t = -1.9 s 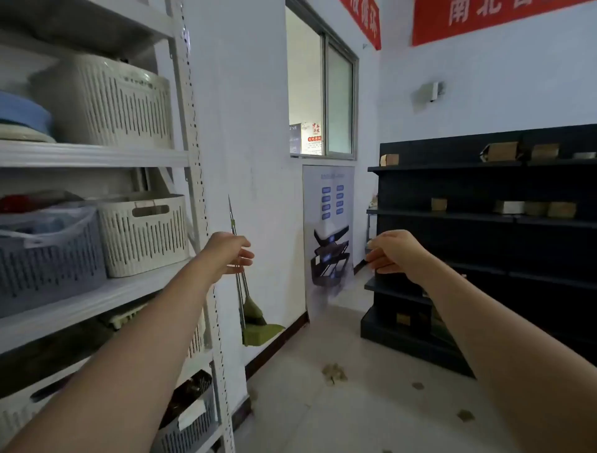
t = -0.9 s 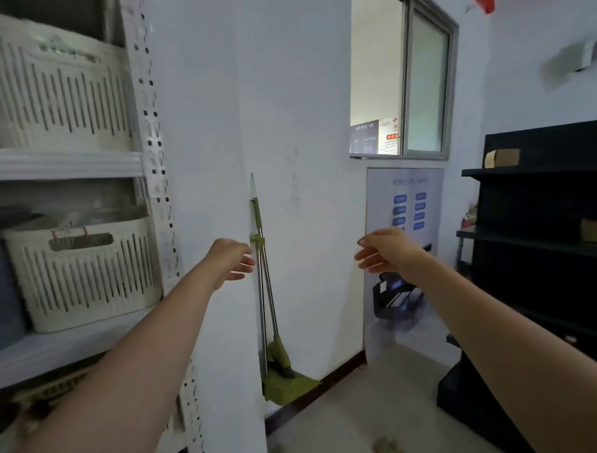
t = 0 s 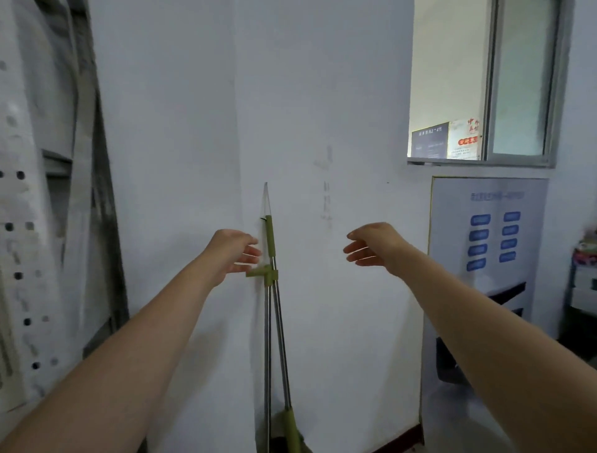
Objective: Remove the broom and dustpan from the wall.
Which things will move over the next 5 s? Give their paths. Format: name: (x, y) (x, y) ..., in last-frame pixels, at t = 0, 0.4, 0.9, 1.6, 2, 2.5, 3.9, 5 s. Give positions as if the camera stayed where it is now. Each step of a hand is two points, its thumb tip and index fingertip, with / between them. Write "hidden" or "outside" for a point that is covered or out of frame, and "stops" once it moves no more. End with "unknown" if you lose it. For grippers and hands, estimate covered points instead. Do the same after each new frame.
green broom with metal pole: (282, 346) (282, 346) (282, 346) (263, 305) (267, 292) (274, 277) (385, 322) outside
green long-handled dustpan: (268, 383) (268, 383) (268, 383) (287, 278) (288, 267) (295, 253) (374, 287) outside
left hand: (255, 243)/(257, 245) (274, 231)/(276, 233) (261, 235)/(263, 238) (275, 277)/(260, 275) (278, 271)/(264, 267) (280, 256)/(265, 251) (384, 274)/(367, 268) (551, 397)/(507, 370)
right hand: (353, 237)/(349, 239) (318, 233)/(316, 236) (290, 215)/(289, 218) (269, 228)/(269, 229) (265, 203)/(268, 207) (275, 177)/(275, 178) (410, 232)/(397, 225) outside

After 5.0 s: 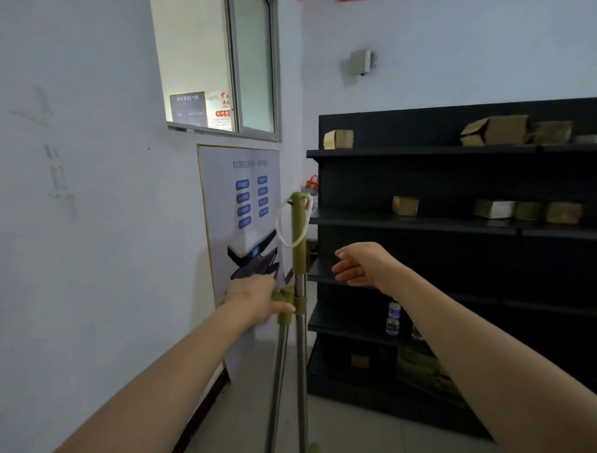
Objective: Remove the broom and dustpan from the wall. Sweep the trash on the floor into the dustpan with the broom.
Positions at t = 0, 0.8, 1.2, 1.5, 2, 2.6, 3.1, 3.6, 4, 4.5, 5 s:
green broom with metal pole: (301, 346) outside hidden hidden hidden hidden hidden hidden hidden hidden hidden
green long-handled dustpan: (277, 383) outside hidden hidden hidden hidden hidden hidden hidden hidden hidden
left hand: (298, 304)/(273, 299) outside unknown
right hand: (341, 258)/(335, 258) outside/(521, 396) unknown

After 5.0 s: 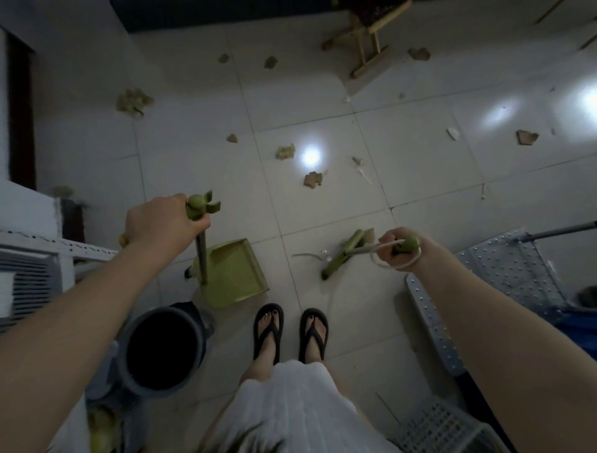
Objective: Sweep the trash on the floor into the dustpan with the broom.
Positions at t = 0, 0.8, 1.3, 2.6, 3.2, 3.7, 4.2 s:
green broom with metal pole: (362, 249) (297, 229) (181, 258) (348, 203) (385, 217) (382, 248) (420, 186)
green long-handled dustpan: (229, 273) (181, 232) (31, 191) (233, 187) (284, 247) (255, 282) (321, 241)
small brown cardboard scrap: (369, 235) (369, 220) (368, 212) stops
left hand: (207, 211)/(182, 218) (68, 160)/(36, 177) outside (135, 143)/(96, 161) (216, 215)/(181, 230) (203, 260)/(170, 274) (272, 223)/(243, 239)
right hand: (384, 238)/(386, 238) (328, 235)/(332, 232) (226, 261)/(226, 257) (381, 208)/(386, 205) (429, 216)/(437, 215) (422, 238)/(418, 238) (454, 178)/(451, 180)

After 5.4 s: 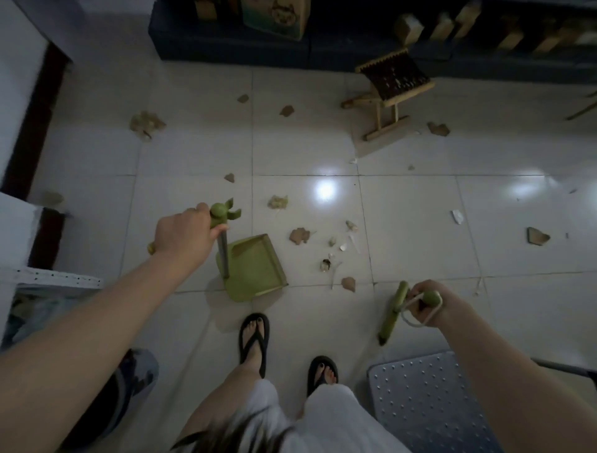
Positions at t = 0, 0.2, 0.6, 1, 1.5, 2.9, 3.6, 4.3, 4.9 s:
green broom with metal pole: (403, 305) (361, 295) (315, 240) (315, 224) (404, 215) (495, 244) outside (550, 247) (436, 209)
green long-handled dustpan: (249, 267) (237, 244) (211, 233) (207, 242) (243, 230) (364, 217) (503, 213) (504, 203) (406, 172)
small brown cardboard scrap: (349, 284) (349, 284) (316, 245) (289, 223) (303, 203) hidden hidden hidden hidden
small dark crumpled scrap: (326, 264) (326, 264) (307, 257) (264, 252) hidden (268, 251) stops
thin white strip: (333, 276) (333, 276) (303, 260) (281, 248) (291, 249) stops
jagged brown cardboard scrap: (299, 235) (299, 235) (299, 235) (266, 207) (290, 229) stops
left hand: (227, 219)/(200, 215) (215, 204)/(190, 201) (200, 198)/(177, 197) (191, 196)/(167, 194) (203, 194)/(175, 195) (365, 163)/(343, 161) (499, 175)/(475, 168) (496, 154)/(468, 151) (392, 111)/(365, 114)
right hand: (413, 298)/(418, 293) (370, 288)/(371, 282) (325, 244)/(326, 239) (328, 230)/(331, 225) (412, 225)/(412, 220) (519, 266)/(520, 268) outside (562, 262)/(574, 260) (450, 219)/(455, 217)

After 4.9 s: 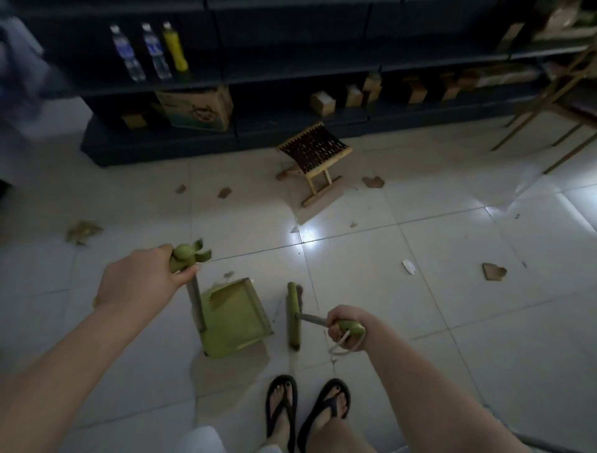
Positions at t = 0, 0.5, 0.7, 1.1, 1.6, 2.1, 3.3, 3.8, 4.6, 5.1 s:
green broom with metal pole: (313, 319) (394, 294) (456, 277) (513, 246) (454, 237) (350, 262) (572, 216) outside (509, 227) (481, 226)
green long-handled dustpan: (229, 318) (286, 299) (348, 283) (421, 253) (400, 236) (306, 253) (489, 230) (533, 223) (481, 207) (452, 193)
large brown cardboard scrap: (493, 272) (493, 272) (493, 272) (493, 272) (493, 272) (493, 272) (493, 272) (493, 272) (500, 225) (337, 323)
left hand: (199, 259)/(168, 269) (271, 242)/(244, 247) (328, 226)/(303, 228) (396, 223)/(372, 221) (368, 209)/(349, 211) (246, 218)/(221, 234) (457, 185)/(437, 192) (512, 191)/(489, 192) (448, 160)/(418, 169) (433, 169)/(430, 167)
right hand: (330, 329)/(332, 327) (415, 303)/(416, 305) (477, 288)/(478, 288) (527, 258)/(528, 256) (457, 251)/(458, 247) (358, 269)/(356, 270) (582, 219)/(590, 215) outside (499, 242)/(510, 236) (503, 231)/(508, 231)

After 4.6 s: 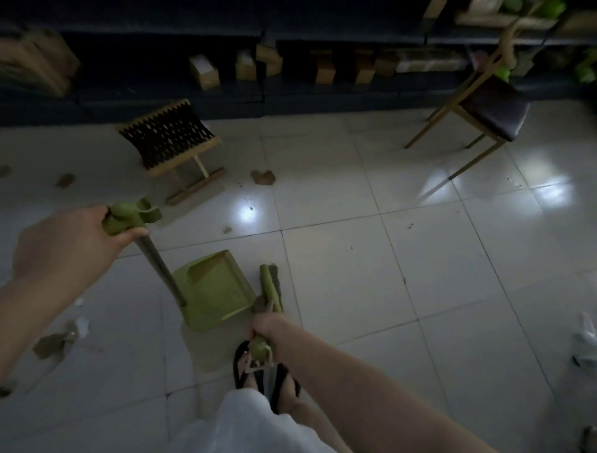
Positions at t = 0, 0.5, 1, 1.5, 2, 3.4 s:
green broom with metal pole: (271, 306) (223, 310) (415, 259) (493, 226) (484, 265) (413, 240)
green long-handled dustpan: (211, 290) (112, 292) (315, 269) (427, 260) (415, 250) (272, 289)
large brown cardboard scrap: (259, 304) (175, 353) stops
left hand: (139, 229)/(105, 235) (84, 251)/(32, 264) (275, 233)/(242, 239) (387, 221)/(368, 224) (391, 226)/(373, 232) (236, 272)/(215, 290)
right hand: (254, 327)/(258, 326) (253, 316)/(256, 318) (433, 272)/(435, 272) (508, 246)/(506, 246) (499, 287)/(499, 288) (428, 256)/(431, 252)

